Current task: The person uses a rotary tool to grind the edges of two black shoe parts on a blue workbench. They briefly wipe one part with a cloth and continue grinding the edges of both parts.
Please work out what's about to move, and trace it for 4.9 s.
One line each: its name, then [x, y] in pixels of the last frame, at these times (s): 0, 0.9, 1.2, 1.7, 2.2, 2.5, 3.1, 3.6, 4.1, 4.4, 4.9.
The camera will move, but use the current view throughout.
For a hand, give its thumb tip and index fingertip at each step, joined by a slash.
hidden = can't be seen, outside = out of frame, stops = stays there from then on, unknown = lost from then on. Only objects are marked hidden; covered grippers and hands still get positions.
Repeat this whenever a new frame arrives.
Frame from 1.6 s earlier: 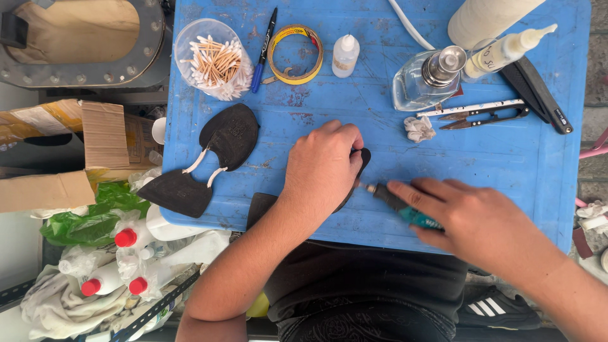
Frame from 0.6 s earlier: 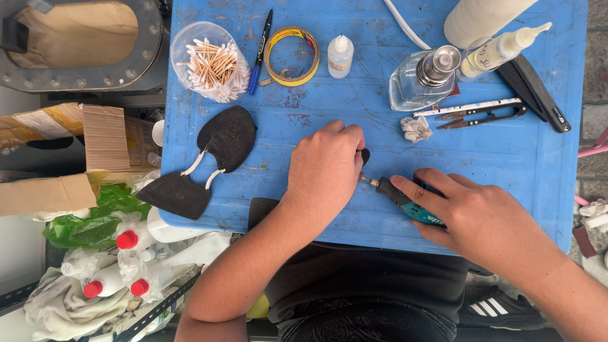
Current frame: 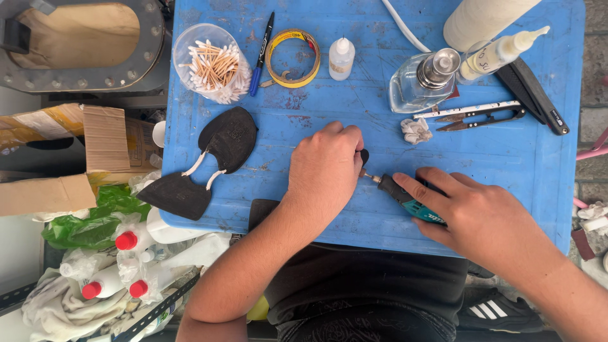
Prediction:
teal and black rotary tool: [411, 202] [405, 217] [405, 218] [411, 204] [408, 206] [408, 205] [414, 216] [426, 217] [415, 188] [409, 181] [412, 183]
black sole piece with white cords: [363, 159] [358, 170] [357, 171] [352, 172] [349, 175] [349, 175] [341, 176] [333, 163] [342, 158] [344, 158] [347, 161]
left hand: [357, 155]/[354, 150] [356, 152]/[354, 147] [354, 150]/[353, 146] [353, 141]/[348, 136] [351, 141]/[346, 135] [350, 141]/[346, 136] [344, 144]/[345, 121] [342, 118]/[358, 108] [355, 124]/[375, 119] [361, 123]/[378, 115] [365, 123]/[380, 116]
right hand: [423, 229]/[397, 181] [414, 237]/[388, 188] [415, 239]/[388, 190] [419, 229]/[395, 181] [417, 230]/[392, 181] [418, 231]/[392, 182] [418, 243]/[392, 188] [425, 244]/[406, 185] [413, 213]/[392, 158] [410, 208]/[387, 152] [414, 209]/[388, 154]

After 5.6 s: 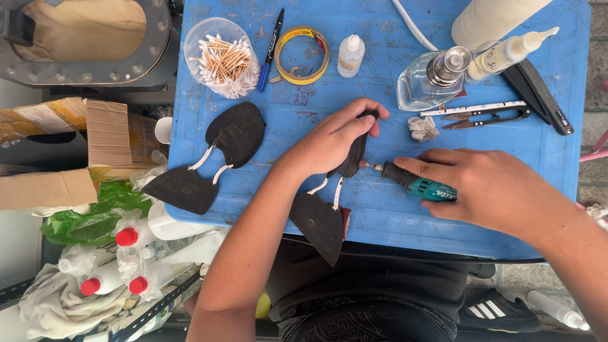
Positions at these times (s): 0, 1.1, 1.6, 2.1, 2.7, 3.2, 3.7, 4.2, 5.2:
teal and black rotary tool: [418, 184] [415, 185] [414, 188] [413, 191] [414, 194] [411, 200] [411, 205] [415, 205] [429, 194]
left hand: [372, 120]/[386, 120] [377, 123]/[388, 123] [376, 130]/[388, 128] [375, 131]/[387, 129] [379, 128]/[389, 123] [376, 131]/[384, 125] [380, 129]/[387, 122] [383, 128]/[390, 121] [352, 127]/[359, 107]
right hand: [425, 209]/[393, 160] [419, 208]/[392, 159] [416, 213]/[391, 161] [416, 217]/[392, 165] [415, 219]/[392, 167] [413, 224]/[393, 172] [412, 230]/[391, 175] [423, 229]/[395, 175] [424, 218]/[410, 164]

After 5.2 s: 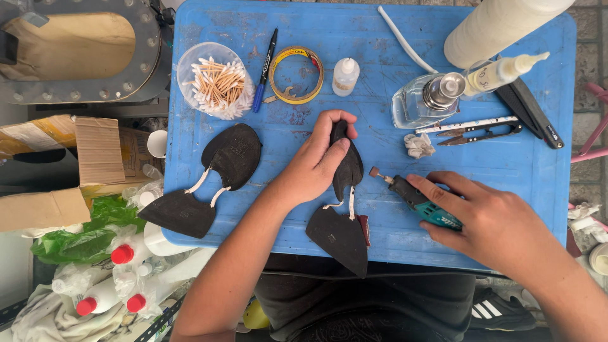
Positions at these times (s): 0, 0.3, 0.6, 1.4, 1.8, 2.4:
teal and black rotary tool: [426, 206] [416, 202] [412, 208] stops
right hand: [422, 229]/[406, 177] [416, 224]/[399, 174] [416, 230]/[393, 178] [417, 235]/[394, 181] [413, 229]/[396, 177] [419, 233]/[397, 181]

